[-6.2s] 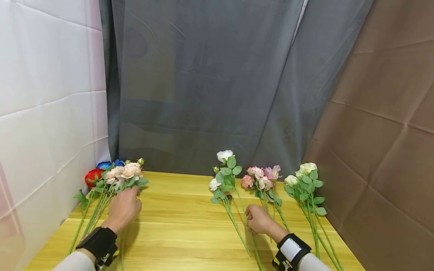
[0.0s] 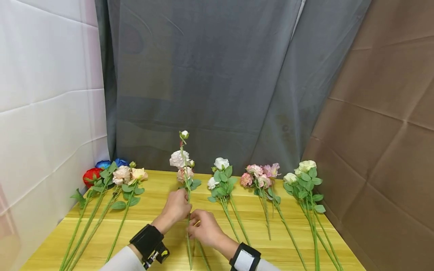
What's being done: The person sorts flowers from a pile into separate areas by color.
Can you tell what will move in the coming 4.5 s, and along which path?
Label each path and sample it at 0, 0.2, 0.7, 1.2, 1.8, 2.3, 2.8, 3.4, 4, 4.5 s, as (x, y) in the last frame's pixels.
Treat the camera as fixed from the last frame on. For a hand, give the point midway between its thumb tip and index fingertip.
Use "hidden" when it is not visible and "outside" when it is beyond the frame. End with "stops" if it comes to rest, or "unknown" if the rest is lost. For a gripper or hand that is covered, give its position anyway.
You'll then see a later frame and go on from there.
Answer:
pale pinkish-white peony with bud: (185, 175) (187, 174) (220, 171) (226, 184) stops
yellow-peach rose: (133, 190) (133, 190) (133, 190) (133, 190) (133, 190) (133, 191) (152, 181) (185, 178) (199, 164) (195, 179)
left hand: (191, 204) (196, 201) (182, 194) (147, 198) (123, 214) (128, 219) (152, 211) (188, 209) (194, 202) (186, 207)
right hand: (192, 225) (197, 221) (225, 213) (236, 222) (236, 214) (238, 210) (234, 202) (189, 235) (208, 214) (212, 219)

